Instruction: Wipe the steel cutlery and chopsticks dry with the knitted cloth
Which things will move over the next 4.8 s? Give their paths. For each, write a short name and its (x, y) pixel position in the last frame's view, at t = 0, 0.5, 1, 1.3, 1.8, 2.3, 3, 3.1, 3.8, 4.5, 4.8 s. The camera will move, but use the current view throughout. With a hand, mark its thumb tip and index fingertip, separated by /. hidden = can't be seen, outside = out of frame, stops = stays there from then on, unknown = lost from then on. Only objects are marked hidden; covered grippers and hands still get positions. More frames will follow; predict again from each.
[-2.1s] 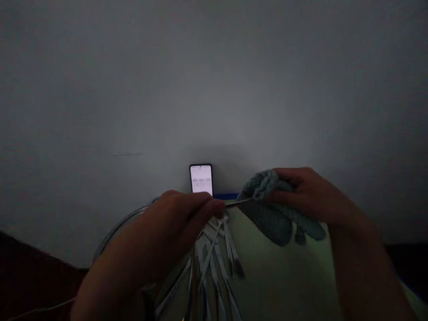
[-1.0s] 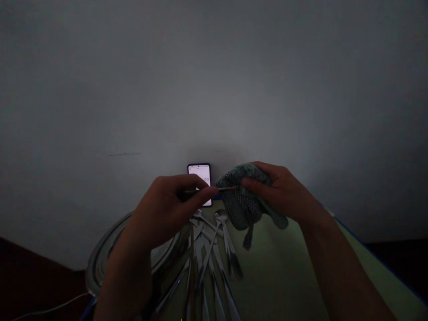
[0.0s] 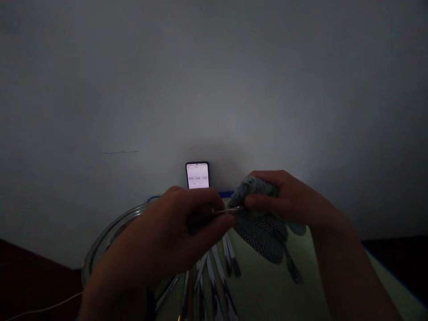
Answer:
grey-green knitted cloth: (262, 218) (270, 261) (266, 249) (267, 244) (263, 198) (275, 174) (253, 186) (246, 191) (240, 232) (273, 224) (270, 229)
round-bowled steel spoon: (229, 210) hidden hidden hidden (231, 190) (267, 215) (250, 181) (245, 177) (228, 200) (233, 199) (237, 211)
left hand: (230, 220)/(222, 229) (235, 228)/(232, 232) (235, 223)/(234, 227) (237, 221)/(236, 224) (192, 200)/(207, 189) (259, 278)/(261, 252) (241, 240)/(243, 252) (243, 234)/(242, 246) (224, 198)/(225, 165) (213, 209)/(211, 168) (221, 225)/(220, 195)
right hand: (244, 203)/(248, 203) (248, 249)/(240, 242) (245, 239)/(239, 232) (247, 236)/(239, 224) (255, 184)/(255, 177) (303, 139)/(275, 146) (253, 158)/(242, 166) (249, 160)/(238, 167) (229, 211)/(224, 209) (264, 211)/(256, 208) (258, 218)/(251, 218)

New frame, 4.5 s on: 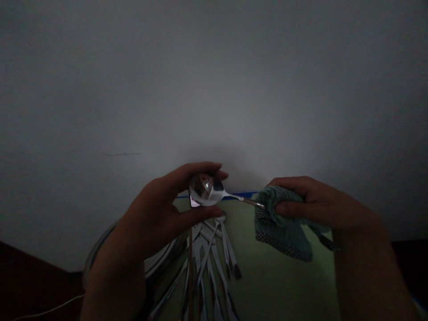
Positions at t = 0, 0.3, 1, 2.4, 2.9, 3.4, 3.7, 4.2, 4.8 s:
grey-green knitted cloth: (281, 224) (277, 230) (277, 223) (270, 229) (270, 230) (270, 230) (270, 230) (282, 223) (276, 229)
round-bowled steel spoon: (239, 199) (243, 211) (241, 210) (237, 214) (237, 215) (237, 215) (237, 215) (244, 210) (242, 213)
left hand: (219, 209)/(217, 167) (227, 225)/(225, 195) (226, 212)/(213, 233) (231, 217)/(234, 227) (235, 218)/(232, 229) (234, 218)/(231, 230) (231, 218)/(231, 230) (231, 214)/(219, 228) (247, 215)/(231, 232)
right hand: (271, 211)/(262, 208) (265, 218)/(257, 218) (265, 216)/(256, 214) (254, 222)/(245, 219) (253, 223)/(245, 219) (254, 223)/(245, 219) (254, 223)/(243, 218) (264, 216)/(259, 218) (252, 216)/(252, 220)

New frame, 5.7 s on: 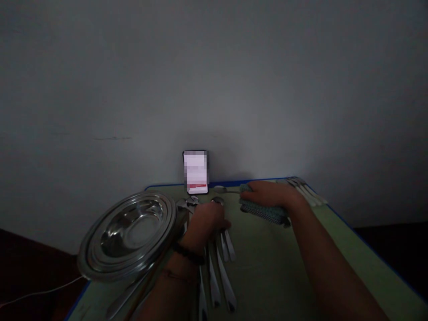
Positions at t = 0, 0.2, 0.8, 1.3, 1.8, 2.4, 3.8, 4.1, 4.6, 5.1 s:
grey-green knitted cloth: (262, 208) (260, 207) (260, 213) (266, 206) (255, 215) (238, 222) (242, 213) (249, 208) (265, 225) (265, 225)
round-bowled steel spoon: (235, 191) (235, 186) (234, 198) (234, 189) (231, 197) hidden hidden (225, 193) (293, 197) (311, 179)
right hand: (242, 195)/(250, 198) (240, 193)/(246, 197) (239, 199)/(244, 203) (242, 196)/(244, 196) (239, 205)/(240, 208) (225, 208)/(222, 210) (227, 203)/(226, 201) (235, 197)/(234, 200) (316, 204)/(287, 176) (322, 194)/(311, 185)

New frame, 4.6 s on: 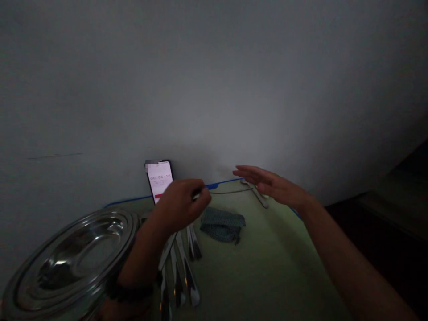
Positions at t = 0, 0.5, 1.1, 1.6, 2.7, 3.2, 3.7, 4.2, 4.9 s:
grey-green knitted cloth: (222, 225) (222, 225) (222, 225) (222, 225) (205, 227) (217, 207) (216, 207) (217, 208) (218, 211)
round-bowled steel spoon: (227, 192) (259, 177) (254, 185) (253, 185) (257, 191) stops
left hand: (205, 192)/(200, 204) (243, 214)/(237, 199) (245, 221)/(240, 209) (246, 221)/(241, 210) (193, 221)/(197, 218) (181, 238)/(180, 228) (178, 236)/(183, 228) (189, 241)/(190, 230) (183, 243)/(187, 232)
right hand: (248, 195)/(233, 177) (268, 188)/(262, 182) (263, 194)/(255, 188) (258, 193)/(255, 192) (213, 238)/(209, 220) (225, 212)/(222, 211) (226, 214)/(221, 211) (224, 215)/(220, 214) (223, 217)/(219, 217)

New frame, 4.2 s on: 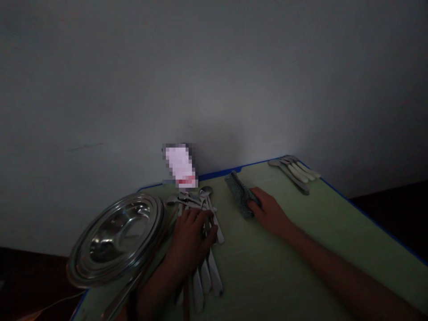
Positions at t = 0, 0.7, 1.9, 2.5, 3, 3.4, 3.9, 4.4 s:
grey-green knitted cloth: (241, 195) (239, 197) (241, 192) (258, 188) (240, 209) (246, 211) (244, 225) (229, 202)
round-bowled steel spoon: hidden (206, 209) (200, 209) (222, 213) (229, 228) (225, 219) (230, 231) (218, 220)
left hand: (212, 227)/(212, 216) (205, 228)/(209, 217) (197, 230)/(200, 227) (212, 237)/(220, 236) (224, 248)/(230, 253) (215, 242)/(223, 245) (218, 251)/(227, 246) (215, 232)/(220, 230)
right hand: (249, 201)/(244, 200) (247, 204)/(243, 204) (246, 198)/(245, 198) (266, 186)/(271, 189) (246, 203)/(245, 189) (259, 189)/(245, 189) (241, 213)/(245, 207) (230, 188)/(232, 189)

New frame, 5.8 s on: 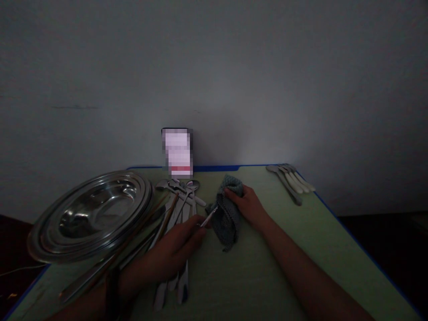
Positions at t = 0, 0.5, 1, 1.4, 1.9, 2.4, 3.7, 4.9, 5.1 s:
grey-green knitted cloth: (227, 210) (227, 207) (231, 202) (224, 214) (228, 205) (233, 213) hidden (241, 213) (236, 215)
round-bowled steel spoon: (209, 218) (209, 220) (216, 224) (217, 223) (217, 224) (215, 222) (217, 223) (222, 216) (220, 214)
left hand: (207, 231)/(211, 233) (209, 235)/(210, 239) (210, 243)/(208, 256) (212, 250)/(204, 262) (211, 248)/(203, 260) (211, 244)/(203, 258) (211, 249)/(202, 265) (205, 238)/(197, 257) (206, 237)/(198, 256)
right hand: (224, 190)/(224, 192) (237, 178)/(235, 195) (241, 178)/(233, 188) (230, 188)/(226, 191) (236, 184)/(231, 186) (233, 190)/(233, 187) unknown

